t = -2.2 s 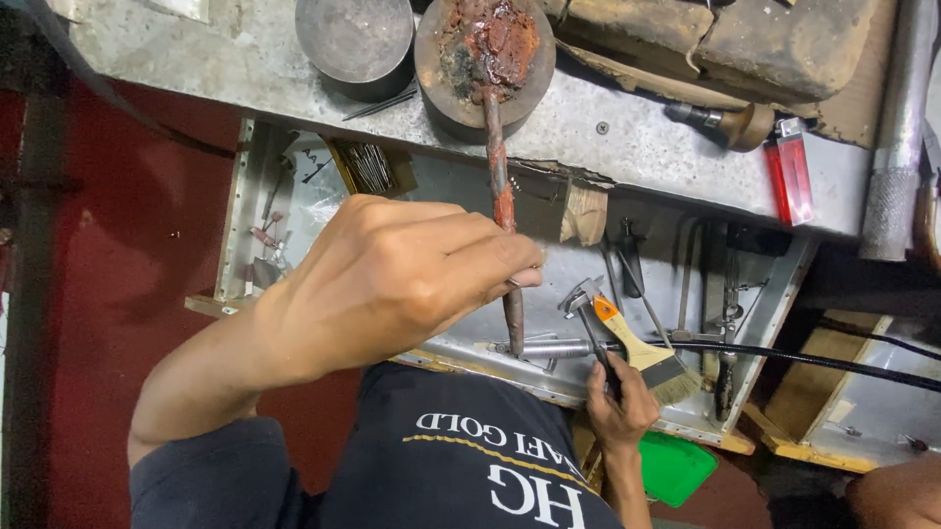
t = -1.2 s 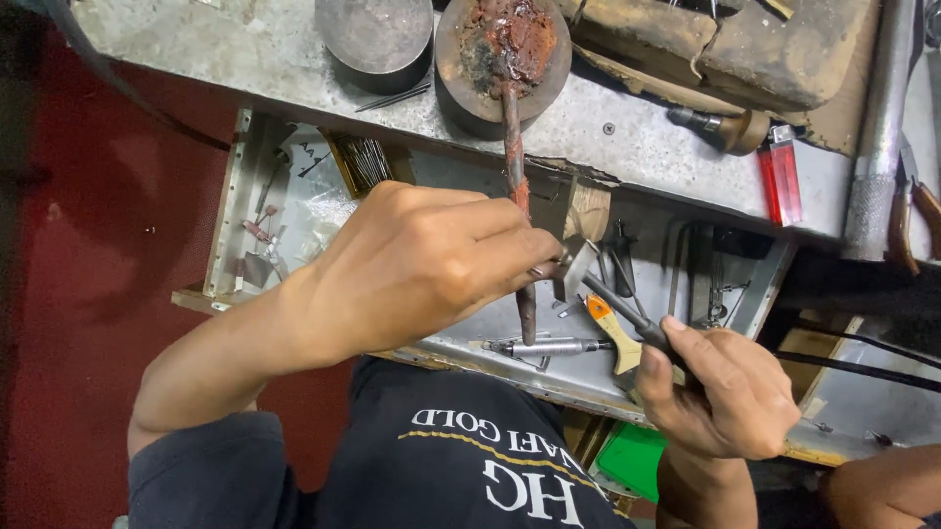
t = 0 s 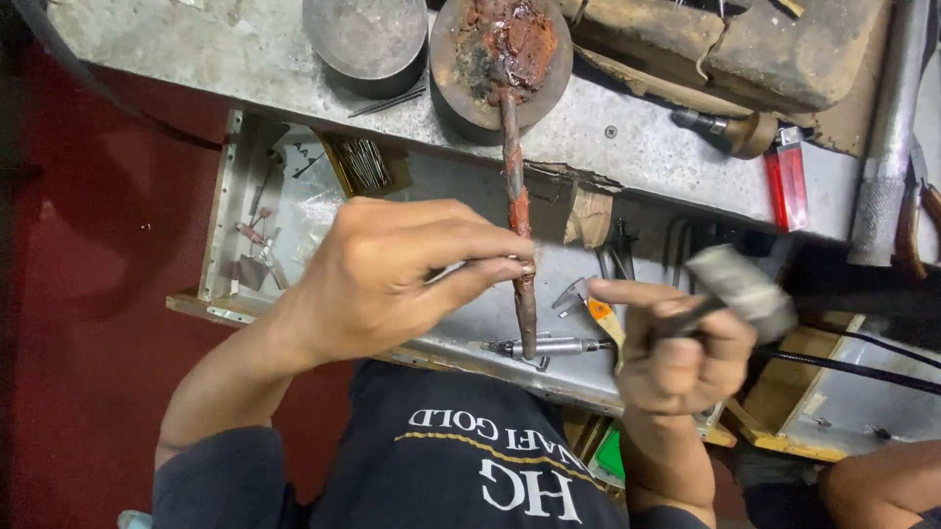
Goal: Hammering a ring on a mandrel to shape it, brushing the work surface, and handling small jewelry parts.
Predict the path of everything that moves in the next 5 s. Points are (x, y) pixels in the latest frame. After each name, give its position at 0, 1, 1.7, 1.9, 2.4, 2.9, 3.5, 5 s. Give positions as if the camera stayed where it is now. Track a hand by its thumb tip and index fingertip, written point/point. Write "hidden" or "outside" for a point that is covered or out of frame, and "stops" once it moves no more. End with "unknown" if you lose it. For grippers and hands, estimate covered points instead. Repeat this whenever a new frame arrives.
small steel hammer with dark handle: (697, 314) (718, 311) (656, 340) (634, 324) (639, 329) (713, 315) (693, 306) (672, 296)
thin steel punch: (518, 262) (541, 271) (541, 273) (542, 276) (542, 281) (313, 141) (390, 117) (390, 117)
left hand: (517, 272)/(528, 248) (546, 275)/(544, 262) (552, 276)/(546, 261) (545, 271)/(547, 258) (538, 262)/(544, 266) (351, 136)/(323, 113) (360, 152)/(356, 118) (421, 180)/(454, 160)
right hand: (678, 340)/(672, 319) (709, 335)/(715, 319) (689, 382)/(714, 349) (671, 359)/(686, 331) (673, 364)/(689, 336) (723, 353)/(746, 327) (703, 340)/(719, 322) (686, 325)/(697, 308)

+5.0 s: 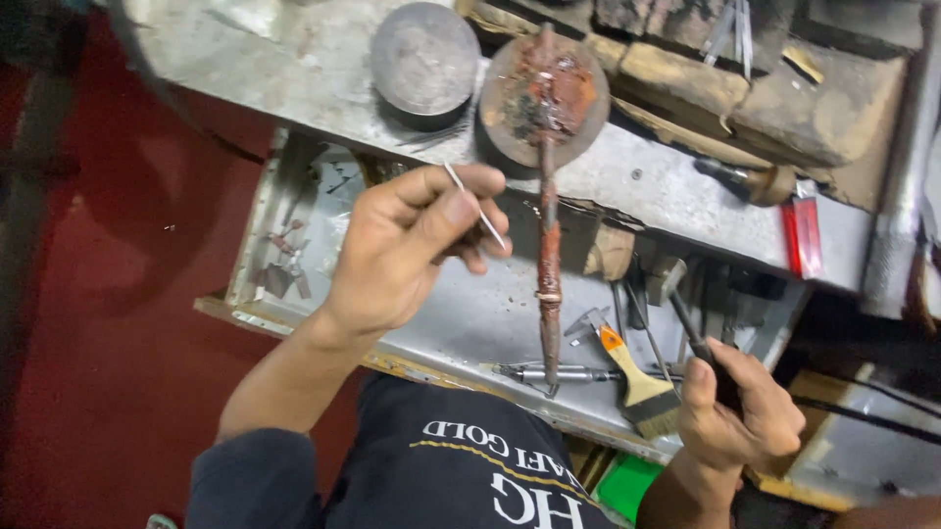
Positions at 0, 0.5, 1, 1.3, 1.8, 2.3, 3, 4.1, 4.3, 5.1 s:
small steel hammer with dark handle: (691, 329) (689, 331) (687, 328) (686, 327) (683, 328) (712, 228) (694, 320) (740, 399) (707, 346) (701, 315)
thin steel punch: (475, 204) (552, 259) (554, 255) (555, 253) (557, 257) (573, 246) (579, 272) (583, 307) (575, 278) (575, 283)
left hand: (469, 203)/(499, 186) (559, 267)/(571, 247) (560, 262)/(573, 247) (559, 266)/(574, 249) (562, 267)/(575, 251) (584, 257)/(581, 255) (582, 296)/(571, 281) (589, 307)/(577, 296) (581, 300)/(576, 285) (578, 302)/(565, 290)
right hand: (704, 359)/(715, 343) (699, 355)/(714, 340) (696, 354)/(713, 338) (695, 354)/(712, 338) (693, 353)/(710, 337) (758, 248)/(745, 230) (729, 355)/(749, 311) (781, 440)/(794, 378) (745, 393)/(754, 345) (758, 369)/(744, 321)

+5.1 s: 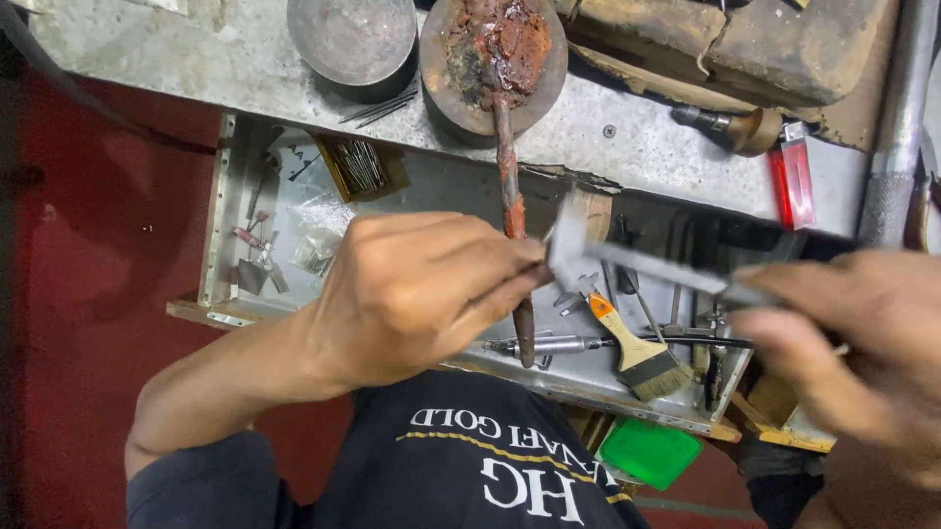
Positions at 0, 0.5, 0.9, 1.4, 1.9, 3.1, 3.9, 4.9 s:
small steel hammer with dark handle: (684, 276) (674, 344) (857, 353) (811, 326) (766, 327) (659, 301) stops
thin steel punch: (540, 257) (541, 284) (504, 272) (509, 248) hidden (243, 237) (265, 234) (293, 199)
left hand: (545, 277)/(529, 266) (547, 291)/(541, 272) (522, 288)/(523, 261) (519, 263)/(522, 245) (486, 245)/(503, 237) (264, 242)/(276, 234) (281, 242)/(298, 239) (306, 202)/(320, 206)
right hand: (745, 331)/(730, 279) (718, 382)/(743, 328) (887, 382)/(870, 344) (822, 353)/(822, 335) (778, 348)/(785, 338) (556, 334)/(558, 326) (552, 330)/(550, 321) (538, 288)/(535, 303)

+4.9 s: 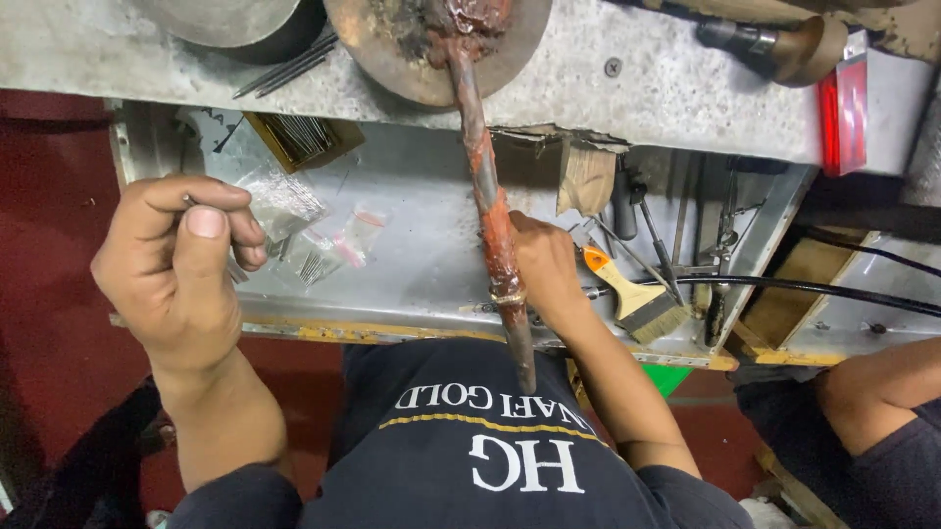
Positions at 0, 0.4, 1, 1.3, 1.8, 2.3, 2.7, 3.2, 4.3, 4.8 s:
thin steel punch: (294, 75) (294, 75) (294, 75) (294, 75) (294, 75) (294, 75) (294, 75) hidden (275, 91) (401, 260)
thin steel punch: (191, 201) (192, 197) (191, 205) (201, 201) (303, 207) (312, 205) (338, 220) (236, 17) (286, 65) (286, 65)
left hand: (209, 205)/(235, 202) (209, 199)/(236, 198) (203, 211)/(231, 204) (208, 209)/(240, 202) (290, 232)/(326, 218) (289, 232)/(329, 218) (297, 227)/(349, 219) (161, 85)/outside (180, 94)/(235, 119) (393, 274)/(408, 255)
right hand: (525, 242)/(522, 261) (487, 225)/(509, 220) (489, 191)/(495, 203) (576, 247)/(583, 238) (449, 53)/(460, 46) (397, 49)/(416, 47) (632, 255)/(630, 267) (563, 256)/(568, 246) (598, 255)/(603, 240) (536, 285)/(541, 273)

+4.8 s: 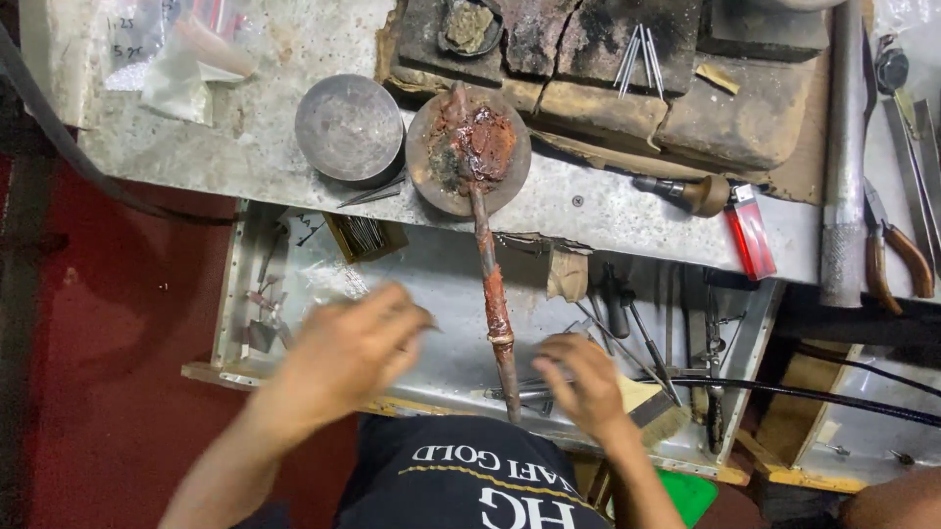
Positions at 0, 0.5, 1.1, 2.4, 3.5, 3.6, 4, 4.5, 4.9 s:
thin steel punch: (426, 326) (461, 355) outside (434, 180) (402, 190) (403, 190) hidden hidden hidden
left hand: (419, 334)/(432, 321) (482, 366)/(491, 355) outside (427, 193)/(427, 173) (425, 182)/(432, 173) (427, 186)/(430, 173) (436, 248)/(440, 234) (473, 325)/(475, 313) (478, 347)/(481, 328)
right hand: (536, 364)/(540, 354) (485, 376)/(493, 372) (569, 355)/(569, 348) (570, 351)/(571, 341) (567, 351)/(567, 343) (566, 350)/(567, 344) (633, 348)/(642, 342) (621, 368)/(628, 359) (646, 349)/(657, 339)

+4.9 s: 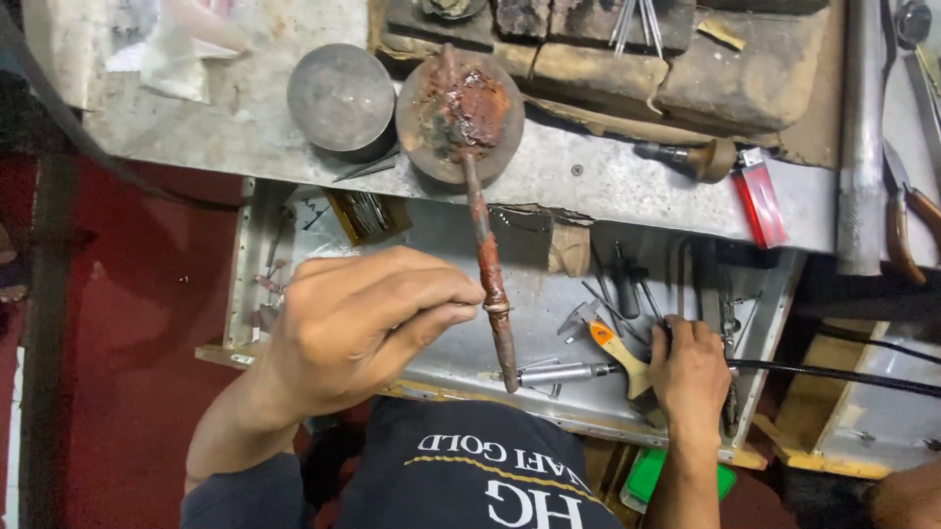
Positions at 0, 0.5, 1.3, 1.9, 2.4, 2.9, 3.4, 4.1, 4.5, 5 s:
small steel hammer with dark handle: (654, 312) (672, 326) (655, 330) (667, 342) (632, 358) (619, 340) (667, 328) stops
thin steel punch: hidden (493, 313) (496, 309) (505, 314) (517, 312) (511, 307) (496, 297) (476, 283) hidden hidden
left hand: (470, 310)/(474, 292) (496, 320)/(499, 302) (500, 315)/(497, 300) (508, 313)/(503, 306) (500, 282)/(496, 308) (509, 301)/(505, 296) (469, 335)/(469, 339) (475, 329)/(490, 299) (494, 296)/(508, 266) (499, 288)/(505, 260)
right hand: (659, 331)/(671, 320) (680, 340)/(688, 333) (667, 347)/(675, 339) (683, 362)/(685, 350) (669, 387)/(681, 359) (657, 362)/(669, 343) (687, 349)/(708, 330) (687, 343)/(708, 322) (680, 345)/(704, 323) (674, 345)/(696, 325)

